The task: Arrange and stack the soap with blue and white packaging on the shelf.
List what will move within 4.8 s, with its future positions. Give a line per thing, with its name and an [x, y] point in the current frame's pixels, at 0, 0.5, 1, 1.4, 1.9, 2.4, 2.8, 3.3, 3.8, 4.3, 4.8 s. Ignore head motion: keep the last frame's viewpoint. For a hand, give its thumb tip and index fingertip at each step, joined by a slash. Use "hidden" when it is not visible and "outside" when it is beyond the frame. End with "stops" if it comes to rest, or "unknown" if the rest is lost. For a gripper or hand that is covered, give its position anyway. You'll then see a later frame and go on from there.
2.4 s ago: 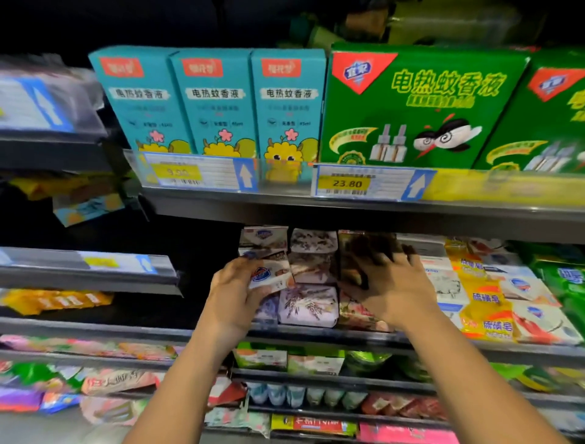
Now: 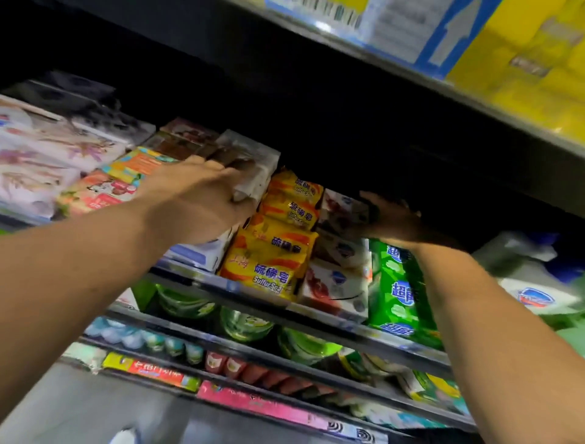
white and red Safeguard soap box: [346, 209] [348, 205] [349, 198] [380, 242] [373, 352] outside outside outside hidden hidden hidden
right hand: [340, 230]/[355, 195] [353, 238]/[359, 197] [358, 212]/[363, 193] [389, 244]/[395, 249] [388, 327]/[370, 306] outside/[376, 384] outside/[443, 400] outside/[449, 407] outside outside unknown

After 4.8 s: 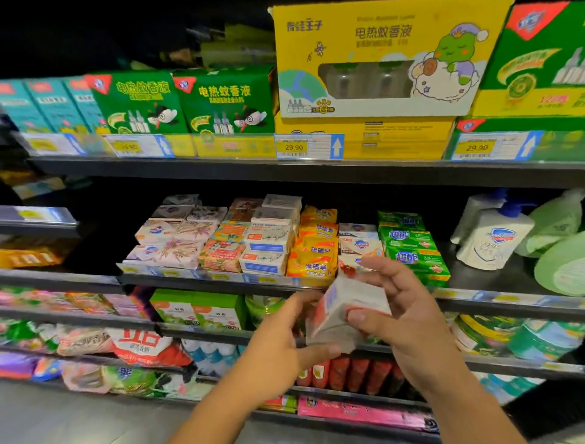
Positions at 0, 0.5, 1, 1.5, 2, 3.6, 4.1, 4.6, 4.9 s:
white and red Safeguard soap box: [347, 313] [254, 280] [189, 240] [132, 244] [145, 254] [143, 248] stops
left hand: [342, 348]/[330, 297] [230, 264]/[233, 266] [165, 250]/[164, 224] [127, 260]/[130, 232] [133, 258]/[143, 240] [303, 229]/[295, 202] unknown
right hand: [345, 327]/[358, 266] [269, 262]/[270, 259] [214, 215]/[205, 233] [135, 240]/[130, 224] [155, 257]/[179, 225] [359, 240]/[359, 214] unknown

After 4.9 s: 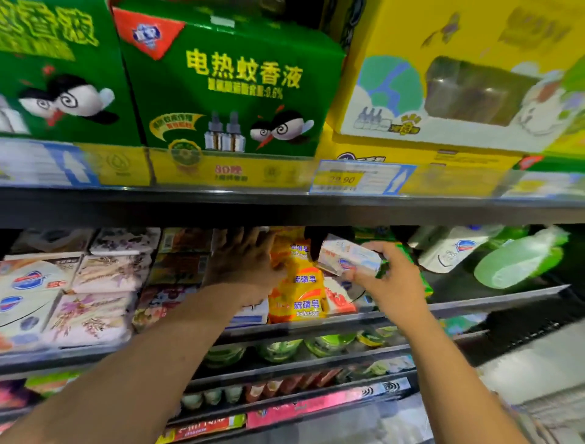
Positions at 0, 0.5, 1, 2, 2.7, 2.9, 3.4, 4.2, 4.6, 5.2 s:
blue and white Safeguard soap box: [349, 258] [400, 317] [416, 359] [312, 388] [69, 365] [19, 386] [21, 371] [38, 331] [70, 256] [39, 240]
left hand: [288, 260]/[276, 224] [361, 345]/[408, 296] [433, 357]/[413, 326] outside/[303, 376] outside outside outside outside [7, 372]/[9, 325] outside
right hand: [347, 272]/[360, 251] [429, 316]/[415, 304] [459, 366]/[456, 333] [364, 404]/[326, 357] [33, 440]/[84, 345] outside outside outside/[30, 301] [32, 264]/[73, 247] [11, 267]/[57, 273]

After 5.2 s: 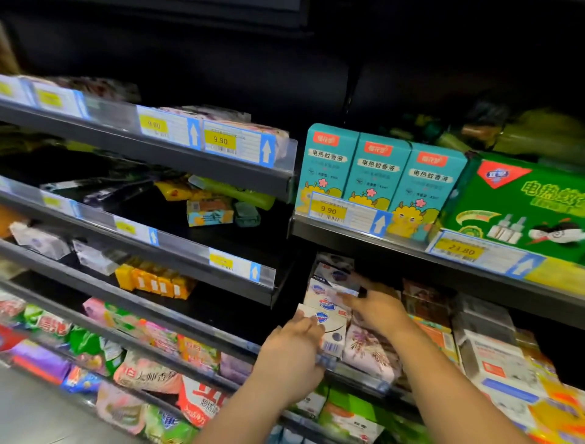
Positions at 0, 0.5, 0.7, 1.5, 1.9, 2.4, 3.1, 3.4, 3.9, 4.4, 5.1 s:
left hand: [322, 359]/[323, 321] [328, 360]/[327, 322] [327, 360]/[327, 322] [424, 352]/[412, 342] [582, 408]/[555, 376] outside/[531, 347] [567, 424]/[520, 346] outside/[533, 351] outside outside outside
right hand: [336, 294]/[351, 307] [340, 281]/[344, 271] [341, 280]/[343, 264] [512, 380]/[508, 378] outside outside outside outside outside outside outside

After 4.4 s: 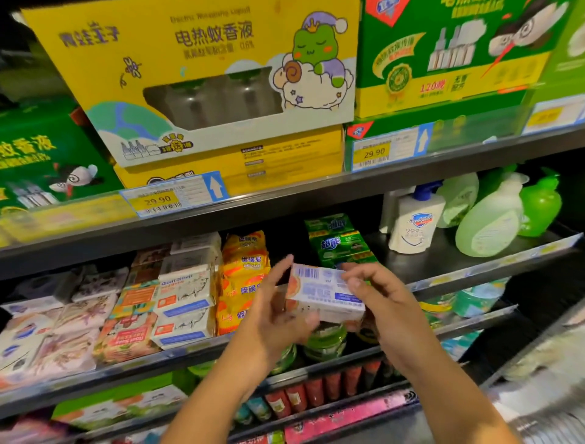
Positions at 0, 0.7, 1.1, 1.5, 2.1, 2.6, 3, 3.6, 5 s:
white and orange Safeguard soap box: [325, 293] [302, 301] [257, 292] [233, 294] [207, 303] [90, 325] [59, 375] [27, 327] [13, 323]
left hand: [326, 317]/[300, 262] [288, 310]/[274, 279] [240, 309]/[236, 287] [210, 299]/[196, 282] [172, 318]/[151, 286] [60, 366]/[60, 320] [20, 363]/[36, 363] outside outside
right hand: [348, 279]/[343, 279] [326, 276]/[317, 266] [282, 300]/[271, 277] [244, 308]/[253, 264] [213, 318]/[220, 273] [68, 326]/[95, 283] [55, 343]/[81, 353] [13, 330]/[37, 304] [50, 313]/[69, 293]

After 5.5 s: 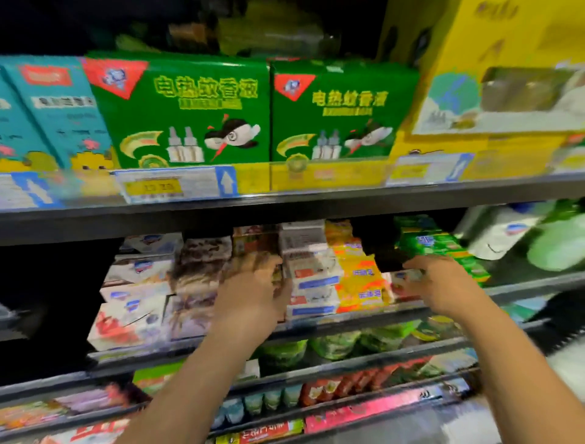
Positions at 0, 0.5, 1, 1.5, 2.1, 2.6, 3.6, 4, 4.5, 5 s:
white and red Safeguard soap box: [403, 285] [404, 286] [404, 289] [442, 264] [464, 303] [471, 310] [466, 284] [450, 298] [440, 306] [439, 299]
left hand: [290, 273]/[281, 255] [357, 257]/[331, 247] [353, 262]/[325, 258] [387, 256]/[348, 244] [478, 303]/[458, 282] [479, 327]/[462, 289] [473, 285]/[449, 265] [496, 299]/[473, 257] [465, 343]/[446, 305] [427, 283]/[424, 285]
right hand: [401, 285]/[406, 273] [417, 280]/[400, 262] [422, 289]/[409, 261] [450, 270]/[451, 255] [498, 301]/[478, 289] [526, 332]/[478, 291] [479, 303]/[481, 273] [441, 339]/[427, 294] [456, 319]/[449, 271] [461, 282]/[452, 288]

